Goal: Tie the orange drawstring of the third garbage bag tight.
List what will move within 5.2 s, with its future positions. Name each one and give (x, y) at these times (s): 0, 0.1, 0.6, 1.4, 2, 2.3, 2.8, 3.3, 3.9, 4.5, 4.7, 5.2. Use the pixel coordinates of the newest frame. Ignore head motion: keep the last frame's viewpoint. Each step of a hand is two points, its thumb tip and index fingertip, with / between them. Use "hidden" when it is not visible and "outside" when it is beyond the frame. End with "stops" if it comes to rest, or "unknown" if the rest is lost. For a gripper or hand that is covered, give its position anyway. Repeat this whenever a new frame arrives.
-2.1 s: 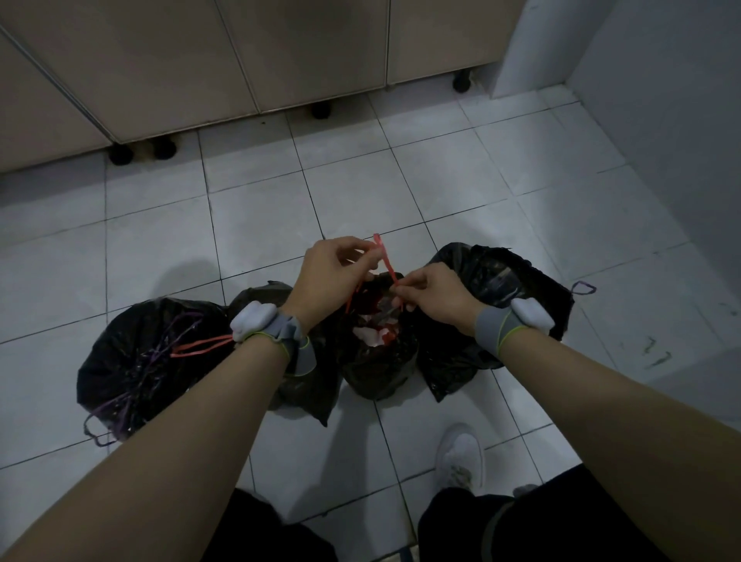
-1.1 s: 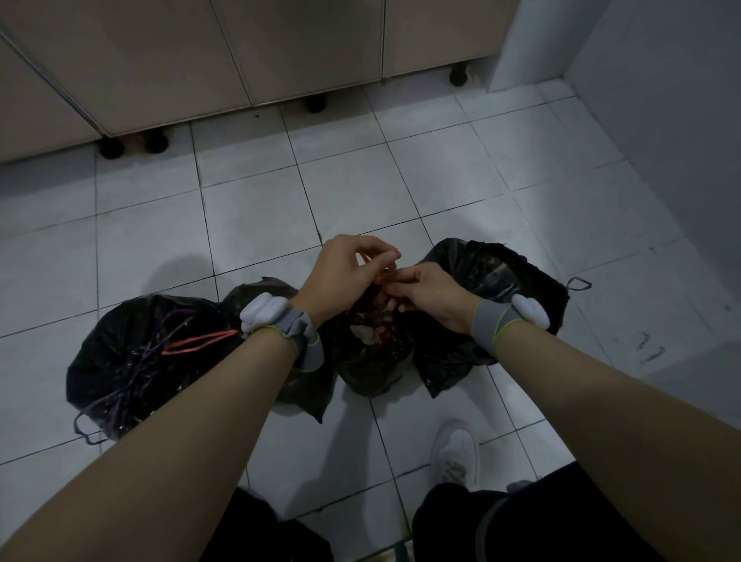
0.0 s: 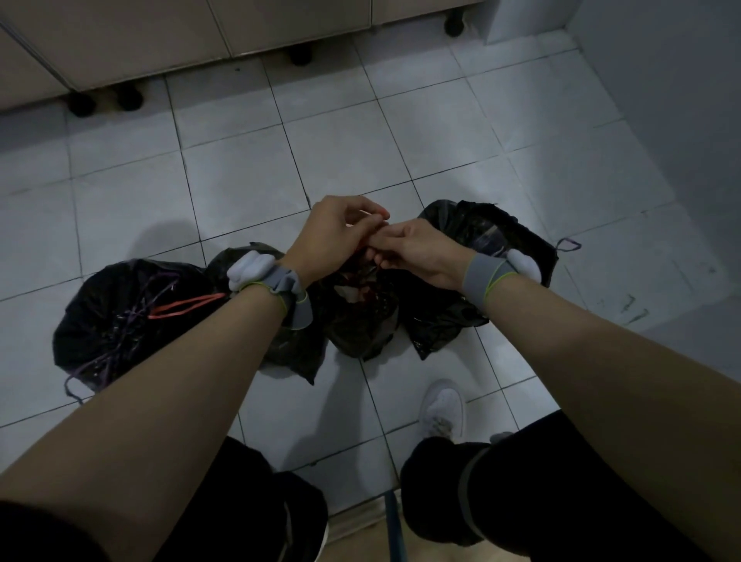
left hand: (377, 217)/(384, 217) (374, 219)/(380, 216) (363, 240)/(363, 234) (374, 258)/(370, 254) (367, 244)/(371, 249) (360, 252)/(373, 246) (375, 235)/(378, 238) (351, 221)/(348, 210) (330, 260)/(329, 255) (309, 265)/(319, 263) (307, 263)/(318, 265) (345, 279)/(345, 267)
right hand: (369, 242)/(363, 247) (369, 242)/(364, 249) (378, 233)/(370, 245) (377, 239)/(375, 239) (373, 246)/(373, 240) (374, 250)/(376, 244) (373, 257)/(378, 247) (380, 238)/(380, 235) (403, 272)/(407, 268) (417, 279)/(414, 278) (420, 276)/(415, 276) (378, 281)/(375, 272)

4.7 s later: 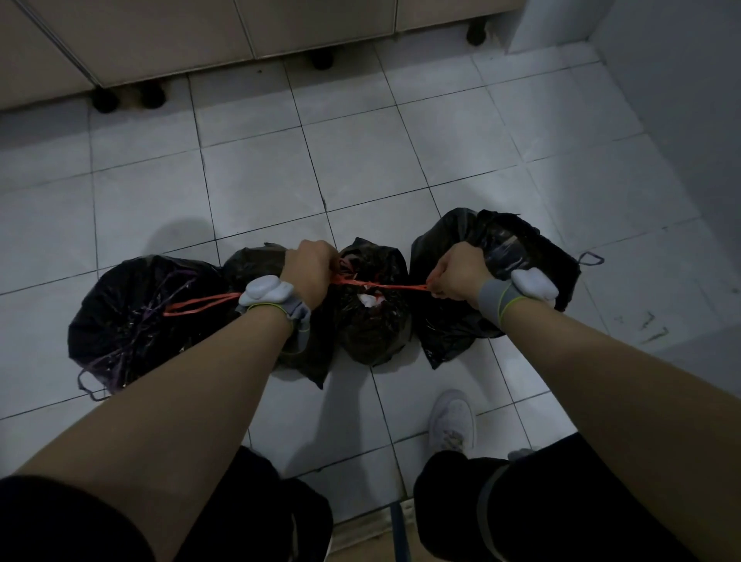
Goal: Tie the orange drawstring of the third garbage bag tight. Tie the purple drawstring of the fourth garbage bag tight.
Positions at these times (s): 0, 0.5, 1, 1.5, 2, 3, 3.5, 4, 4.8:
left hand: (324, 267)/(335, 269) (363, 285)/(363, 273) (355, 281)/(357, 275) (351, 276)/(346, 274) (340, 279)/(332, 277) (381, 245)/(393, 220) (462, 270)/(468, 250) (472, 293)/(476, 242) (471, 270)/(470, 256)
right hand: (439, 285)/(434, 284) (397, 288)/(394, 278) (395, 284)/(404, 285) (404, 291)/(412, 292) (411, 295)/(421, 294) (406, 262)/(406, 256) (514, 255)/(508, 246) (574, 242)/(566, 237) (583, 260)/(566, 257)

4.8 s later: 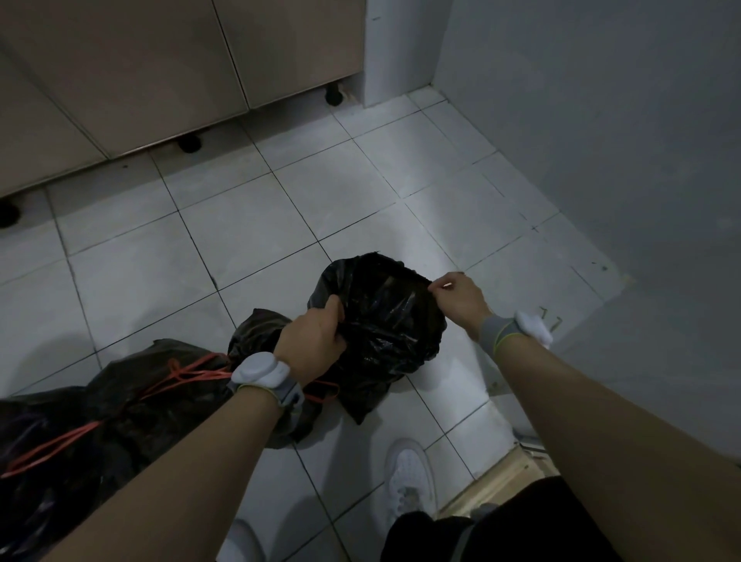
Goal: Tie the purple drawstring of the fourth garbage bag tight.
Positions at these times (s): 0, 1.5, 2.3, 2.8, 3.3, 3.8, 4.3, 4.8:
black garbage bag with purple drawstring: (375, 328) (363, 341) stops
left hand: (338, 329)/(336, 315) (351, 258)/(352, 261) (378, 281)/(381, 283) (369, 286)/(371, 281) (370, 261)/(365, 250) (382, 259)/(375, 252) (386, 257)/(377, 255) (365, 254)/(368, 255)
right hand: (441, 291)/(427, 291) (382, 260)/(400, 242) (371, 268)/(381, 253) (375, 295)/(367, 285) (381, 276)/(378, 282) (383, 260)/(376, 272) (372, 281)/(366, 292) (375, 269)/(373, 290)

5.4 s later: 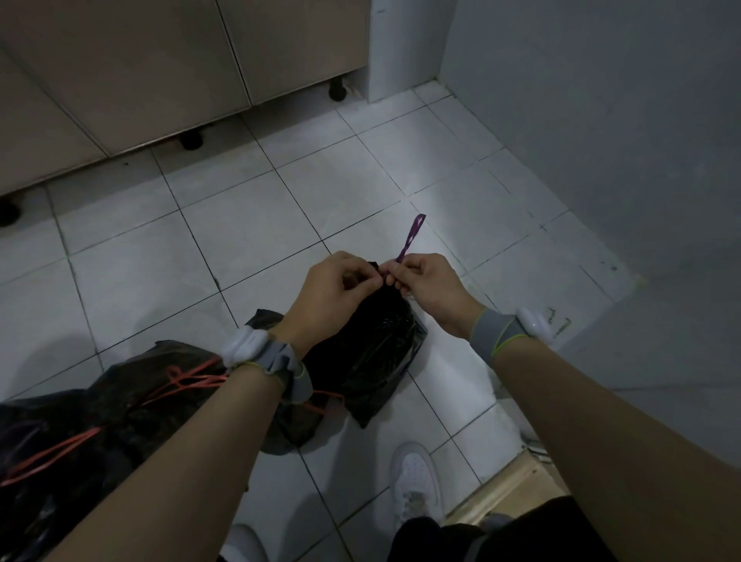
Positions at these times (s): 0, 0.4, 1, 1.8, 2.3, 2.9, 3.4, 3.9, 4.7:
left hand: (379, 280)/(379, 282) (393, 287)/(391, 288) (386, 283)/(396, 274) (382, 286)/(383, 281) (373, 279)/(373, 279) (362, 242)/(372, 244) (379, 285)/(386, 271) (378, 276)/(376, 276) (336, 298)/(333, 300)
right hand: (391, 264)/(381, 272) (394, 268)/(387, 280) (388, 274)/(381, 284) (391, 278)/(386, 289) (392, 280)/(387, 288) (400, 272)/(391, 273) (401, 274)/(394, 277) (397, 271)/(400, 279) (431, 298)/(440, 303)

